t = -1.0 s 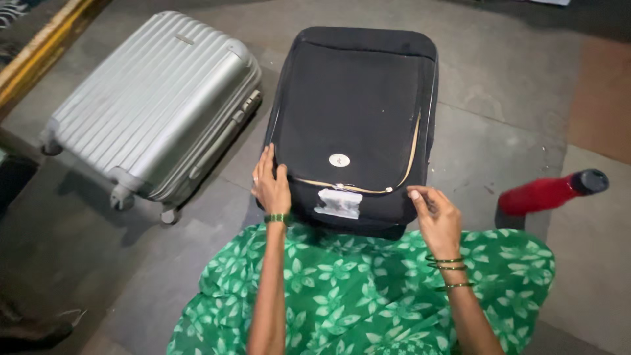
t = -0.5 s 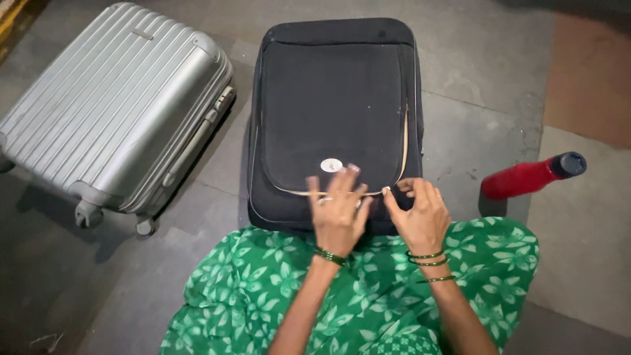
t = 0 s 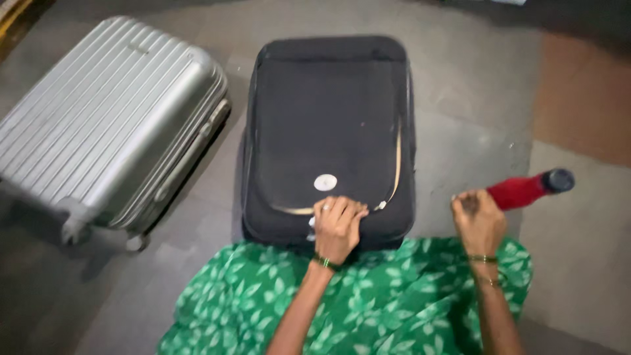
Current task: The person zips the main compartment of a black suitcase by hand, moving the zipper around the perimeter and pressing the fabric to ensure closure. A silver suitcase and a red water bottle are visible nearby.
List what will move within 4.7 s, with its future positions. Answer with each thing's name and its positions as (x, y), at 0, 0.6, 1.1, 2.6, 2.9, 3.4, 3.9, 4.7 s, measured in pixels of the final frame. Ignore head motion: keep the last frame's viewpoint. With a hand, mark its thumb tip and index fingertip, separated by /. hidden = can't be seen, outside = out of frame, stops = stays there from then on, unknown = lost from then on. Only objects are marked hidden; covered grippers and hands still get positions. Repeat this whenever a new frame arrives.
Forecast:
black fabric suitcase: (329, 138) (333, 123) (336, 129) (327, 120) (327, 120) (340, 125) (352, 118) (316, 109)
red water bottle: (525, 190) (525, 190) (525, 190) (442, 156) (442, 154) (437, 155) stops
left hand: (364, 207)/(363, 204) (328, 210)/(320, 193) (325, 208)/(322, 201) (444, 159)/(434, 152) (450, 169)/(418, 143) (276, 167)/(243, 152) (280, 164)/(252, 150) (85, 216)/(91, 216)
right hand: (449, 192)/(458, 190) (342, 203)/(349, 196) (336, 208)/(345, 198) (436, 147)/(448, 142) (440, 142)/(461, 138) (417, 185)/(421, 187) (424, 185)/(436, 184) (202, 62)/(218, 50)

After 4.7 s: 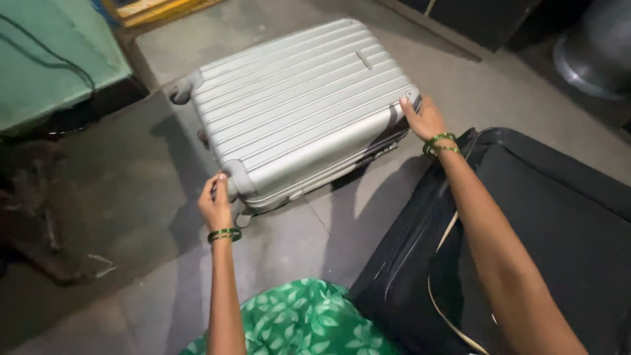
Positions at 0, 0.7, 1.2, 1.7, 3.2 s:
silver hard-shell suitcase: (301, 110) (306, 120) (315, 134) (319, 130) (319, 130)
left hand: (221, 175)/(222, 174) (246, 205)/(241, 201) (296, 245)/(286, 236) (365, 277)/(331, 251) outside
right hand: (403, 99)/(419, 94) (423, 81)/(422, 88) (424, 90)/(435, 79) (474, 236)/(509, 204) outside

